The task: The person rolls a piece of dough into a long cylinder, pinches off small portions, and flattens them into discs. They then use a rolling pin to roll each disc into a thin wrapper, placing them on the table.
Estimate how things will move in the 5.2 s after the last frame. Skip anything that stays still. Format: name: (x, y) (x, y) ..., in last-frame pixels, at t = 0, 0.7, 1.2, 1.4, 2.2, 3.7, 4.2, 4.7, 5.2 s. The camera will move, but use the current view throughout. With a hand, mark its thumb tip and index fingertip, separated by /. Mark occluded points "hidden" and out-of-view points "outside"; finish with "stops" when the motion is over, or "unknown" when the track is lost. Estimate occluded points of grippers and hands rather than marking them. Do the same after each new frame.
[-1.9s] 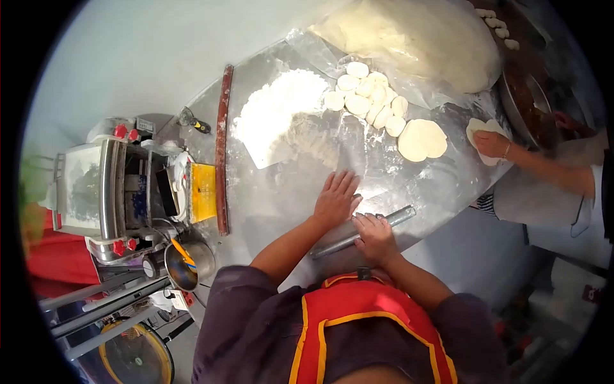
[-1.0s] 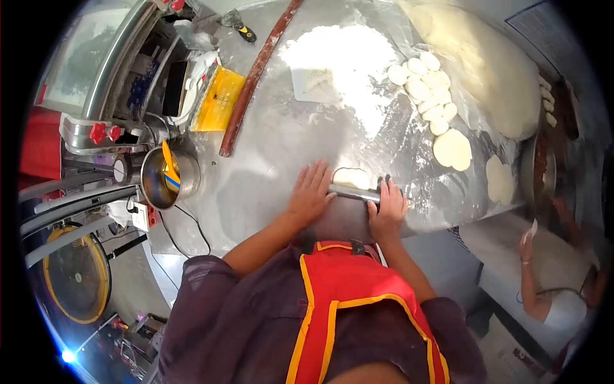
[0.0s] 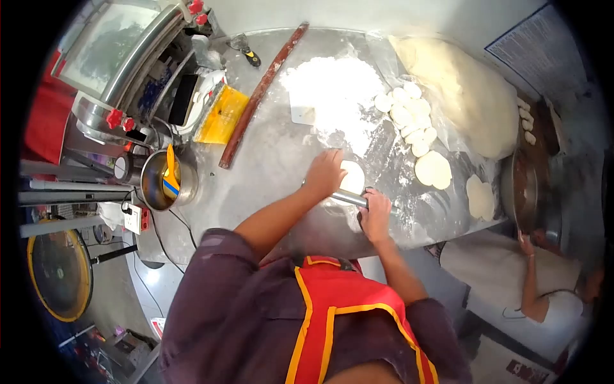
metal rolling pin: (349, 198) (368, 194) (362, 198) (359, 220) (356, 212) (368, 223) (364, 224) (360, 225) (339, 213)
small dough disc: (349, 180) (351, 187) (346, 193) (340, 200) (338, 197) (424, 182) stops
small dough disc: (420, 148) (420, 148) (420, 148) (420, 148) (420, 148) (416, 152) (343, 183) (350, 197) (336, 201)
left hand: (344, 175)/(340, 157) (357, 179)/(351, 179) (347, 184)/(345, 178) (336, 186)/(333, 182) (335, 179)/(331, 177) (411, 161)/(422, 154) (358, 193)/(362, 173) (370, 187)/(374, 163) (319, 213)/(315, 188)
right hand: (361, 209)/(366, 198) (363, 162)/(375, 150) (358, 171)/(372, 158) (356, 210)/(369, 194) (353, 204)/(365, 185) (354, 229)/(365, 206) (352, 228)/(361, 208) (354, 231)/(361, 209) (354, 219)/(365, 201)

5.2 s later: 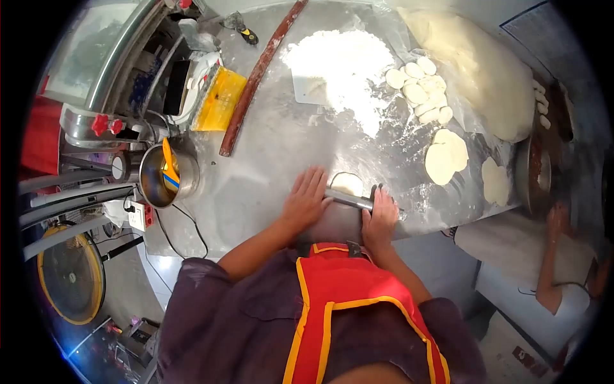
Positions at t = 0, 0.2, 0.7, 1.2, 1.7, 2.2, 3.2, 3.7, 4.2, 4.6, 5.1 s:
metal rolling pin: (350, 200) (359, 174) (356, 183) (363, 209) (368, 213) (369, 213) (368, 209) (369, 206) (372, 202) (377, 216) (377, 211)
small dough disc: (346, 186) (352, 177) (355, 169) (349, 172) (355, 185) (353, 181) (348, 185) (344, 187) (339, 183) (358, 182) (441, 161)
left hand: (329, 199)/(323, 174) (351, 154)/(344, 127) (341, 186)/(333, 156) (347, 161)/(347, 149) (347, 184)/(345, 171) (347, 173)/(341, 169) (342, 174)/(338, 166) (340, 172)/(336, 169) (341, 173)/(338, 169) (376, 177)/(377, 167) (428, 128)/(434, 118)
right hand: (366, 205)/(378, 186) (382, 163)/(396, 145) (368, 197)/(382, 176) (379, 220)/(384, 209) (373, 204)/(385, 189) (367, 202)/(383, 185) (365, 199)/(380, 181) (365, 191)/(379, 174) (364, 184)/(379, 165) (361, 227)/(375, 201) (366, 216)/(369, 196)

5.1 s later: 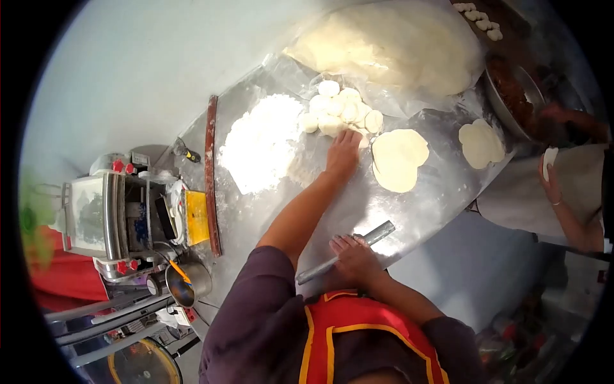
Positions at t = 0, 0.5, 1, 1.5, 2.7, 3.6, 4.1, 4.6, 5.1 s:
metal rolling pin: (346, 252) (343, 255) (342, 256) (339, 256) (312, 236) (329, 256) (329, 256) (329, 257) (335, 246)
small dough disc: (353, 141) (331, 178) (311, 223) (303, 222) (307, 221) (310, 224) (309, 225) (281, 192) (325, 236)
small dough disc: (361, 137) (344, 151) stops
left hand: (358, 149)/(358, 135) (344, 184)/(342, 167) (330, 227)/(322, 205) (320, 219)/(311, 203) (300, 245)/(281, 226) (280, 165)/(267, 148) (296, 223)/(290, 207) (278, 199)/(267, 192) (320, 237)/(312, 233)
right hand: (336, 262)/(333, 243) (336, 263)/(333, 244) (338, 262)/(333, 243) (347, 263)/(341, 246) (332, 239)/(332, 214) (341, 260)/(339, 244) (339, 261)/(339, 245) (341, 262)/(341, 247) (330, 232)/(335, 212)

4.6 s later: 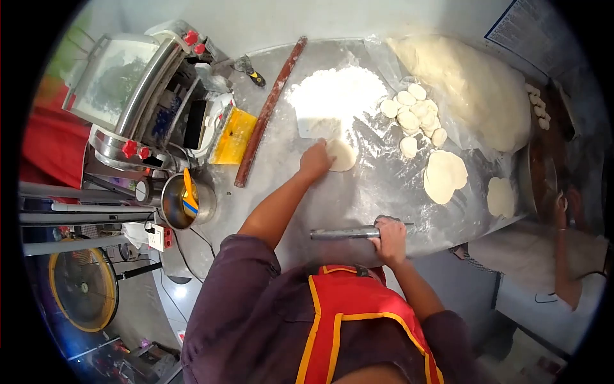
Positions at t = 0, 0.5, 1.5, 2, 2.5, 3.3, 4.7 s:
metal rolling pin: (362, 231) (372, 223) (366, 221) (365, 214) (364, 207) (365, 230) (372, 230)
small dough disc: (340, 154) (363, 212) (352, 210) (352, 206) (350, 200) (340, 208) (436, 180)
small dough disc: (409, 147) (409, 147) (409, 147) (409, 147) (409, 147) (409, 147) (390, 157)
left hand: (335, 157)/(326, 147) (362, 210)/(353, 203) (348, 202)/(344, 199) (349, 198)/(346, 195) (350, 193)/(343, 192) (334, 188)/(329, 188) (401, 162)/(406, 151)
right hand: (370, 240)/(377, 226) (373, 208)/(386, 193) (362, 207)/(374, 189) (359, 197)/(369, 179) (357, 186)/(368, 168) (361, 222)/(369, 201) (361, 239)/(365, 218)

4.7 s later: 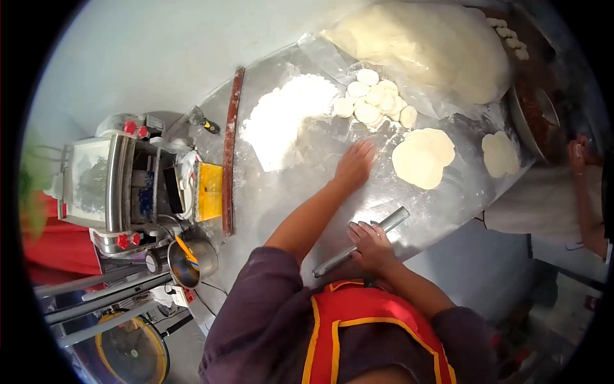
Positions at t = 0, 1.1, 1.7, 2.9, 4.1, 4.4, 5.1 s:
metal rolling pin: (361, 242) (358, 245) (360, 245) (329, 196) (357, 226) (356, 222) (356, 237)
small dough disc: (361, 158) (305, 214) (317, 204) (323, 201) (343, 218) (338, 214) (333, 225)
left hand: (372, 161)/(374, 147) (319, 218)/(314, 203) (338, 196)/(327, 173) (309, 173)/(288, 152) (337, 209)/(335, 205) (334, 212)/(332, 208) (326, 216)/(322, 213)
right hand: (353, 253)/(351, 232) (352, 254)/(350, 233) (352, 256)/(349, 235) (344, 174)/(349, 151) (343, 207)/(348, 185) (337, 195)/(345, 175) (347, 232)/(351, 211)

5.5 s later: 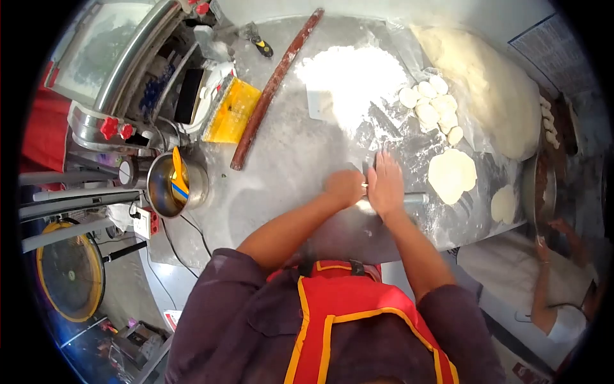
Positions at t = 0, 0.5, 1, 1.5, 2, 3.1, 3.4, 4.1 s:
metal rolling pin: (379, 200) (377, 207) (373, 217) (376, 217) (382, 228) (387, 232) (385, 229) (363, 217)
small dough disc: (364, 195) (356, 196) (349, 201) (346, 203) (436, 174) stops
small dough disc: (427, 114) (427, 114) (427, 114) (427, 114) (423, 107) (350, 193) (363, 188) (358, 205)
left hand: (366, 189)/(357, 187) (361, 183)/(356, 182) (352, 188)/(347, 185) (355, 195)/(349, 191) (431, 123)/(432, 102) (360, 201)/(369, 182) (387, 194)/(394, 166) (341, 211)/(342, 191)
right hand: (369, 173)/(382, 154) (366, 185)/(379, 165) (365, 204)/(376, 184) (367, 209)/(380, 186) (368, 236)/(374, 213) (371, 238)/(382, 217) (369, 237)/(378, 215) (376, 230)/(382, 213)

